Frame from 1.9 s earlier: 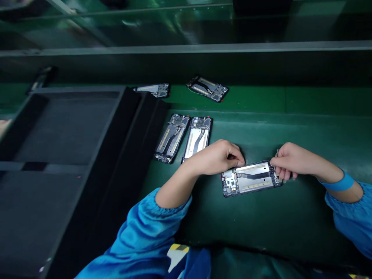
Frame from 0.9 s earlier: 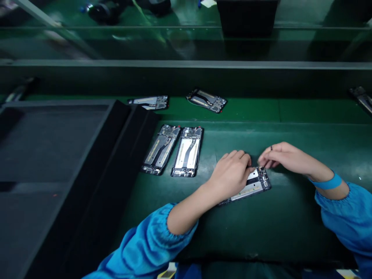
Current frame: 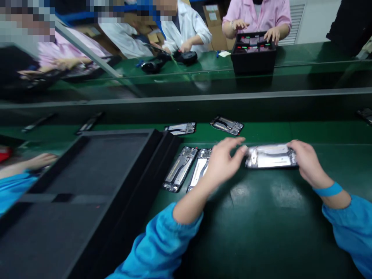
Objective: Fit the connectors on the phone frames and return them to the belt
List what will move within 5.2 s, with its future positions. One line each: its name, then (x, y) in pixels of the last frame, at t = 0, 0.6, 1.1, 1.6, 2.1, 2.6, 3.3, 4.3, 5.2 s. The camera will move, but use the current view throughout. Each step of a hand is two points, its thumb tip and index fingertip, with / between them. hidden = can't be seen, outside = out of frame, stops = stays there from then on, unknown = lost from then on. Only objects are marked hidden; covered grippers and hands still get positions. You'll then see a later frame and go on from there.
open phone frame: (271, 157) (295, 121) stops
open phone frame: (227, 125) (233, 125) (257, 184) (254, 196) (250, 194) (249, 195) (250, 197) (250, 194) (251, 193)
left hand: (243, 148)/(244, 141) (223, 116)/(220, 120) (265, 213)/(252, 215) (270, 188)/(269, 177) (265, 186)/(263, 191) (266, 187)/(264, 194) (264, 182)/(266, 187) (267, 211)/(271, 186) (266, 211)/(271, 186)
right hand: (288, 146)/(289, 150) (305, 129)/(306, 132) (288, 139)/(282, 137) (273, 198)/(283, 195) (275, 192)/(279, 204) (273, 189)/(279, 202) (274, 188)/(279, 199) (277, 186)/(285, 198) (273, 178)/(277, 188)

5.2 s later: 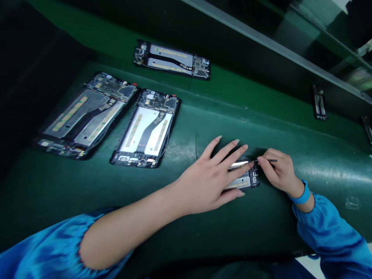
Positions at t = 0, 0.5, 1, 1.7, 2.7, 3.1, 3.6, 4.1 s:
open phone frame: (234, 175) (234, 172) (231, 178) (229, 184) stops
thin black pick tool: (269, 160) (259, 152) (255, 156) stops
left hand: (243, 192)/(254, 166) (243, 187)/(249, 165) (240, 198)/(249, 170) (213, 171)/(215, 172) (210, 168)/(217, 174) (209, 167)/(216, 175) (210, 168)/(215, 174) (215, 167)/(217, 174)
right hand: (260, 158)/(260, 169) (251, 158)/(258, 171) (251, 167)/(255, 178) (248, 170)/(255, 179) (252, 168)/(256, 181) stops

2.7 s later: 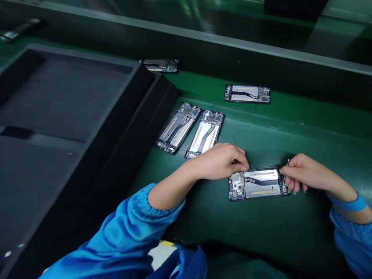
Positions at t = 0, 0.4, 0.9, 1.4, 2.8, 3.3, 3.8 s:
left hand: (244, 168)/(249, 174) (243, 167)/(248, 174) (244, 168)/(248, 174) (247, 168)/(249, 174) (256, 167)/(258, 173) (260, 164)/(264, 171) (272, 165)/(272, 167)

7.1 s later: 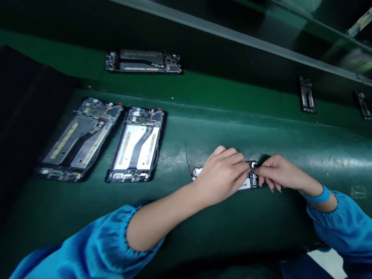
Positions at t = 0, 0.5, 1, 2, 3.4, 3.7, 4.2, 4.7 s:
thin black pick tool: hidden hidden hidden hidden (268, 162) (266, 164) (263, 158) (263, 155)
left hand: (250, 168)/(247, 172) (248, 168)/(246, 175) (246, 168)/(245, 175) (248, 161)/(247, 164) (248, 194)/(253, 165) (247, 194)/(253, 166) stops
right hand: (254, 172)/(260, 185) (254, 172)/(261, 184) (255, 171)/(261, 184) (255, 170)/(267, 184) (266, 161)/(266, 172) (259, 163)/(259, 170) (254, 158)/(262, 173) (254, 151)/(260, 166)

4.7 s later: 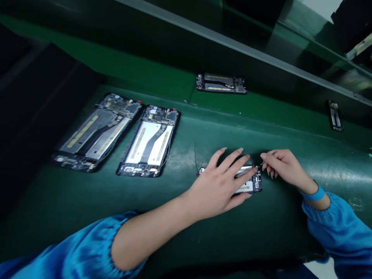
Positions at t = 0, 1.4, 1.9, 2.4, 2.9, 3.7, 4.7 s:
thin black pick tool: (267, 160) (269, 172) (270, 173) (270, 166) (263, 161) (262, 160) (261, 160)
left hand: (250, 194)/(256, 171) (251, 194)/(255, 171) (251, 194)/(255, 171) (251, 191)/(253, 171) (250, 192)/(252, 173) (218, 167)/(219, 170) (240, 160)/(245, 169)
right hand: (259, 156)/(263, 171) (262, 169)/(260, 175) (263, 169)/(260, 175) (265, 161)/(265, 174) (255, 169)/(262, 183) (257, 171)/(261, 184) (256, 170)/(259, 183)

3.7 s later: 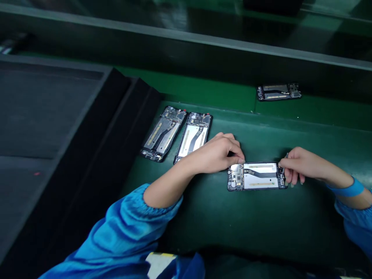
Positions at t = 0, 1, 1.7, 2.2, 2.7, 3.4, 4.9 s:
open phone frame: (257, 176) (258, 178) (260, 177) (261, 178) (261, 179) (272, 174) (327, 111)
left hand: (244, 161)/(244, 164) (264, 156)/(269, 164) (260, 160)/(260, 164) (264, 159)/(264, 165) (270, 158)/(271, 162) (269, 142)/(269, 142) (284, 92)/(283, 80)
right hand: (281, 167)/(286, 180) (280, 166)/(283, 179) (279, 167)/(282, 180) (278, 167)/(283, 179) (278, 167)/(283, 178) (278, 155)/(283, 164) (340, 111)/(333, 119)

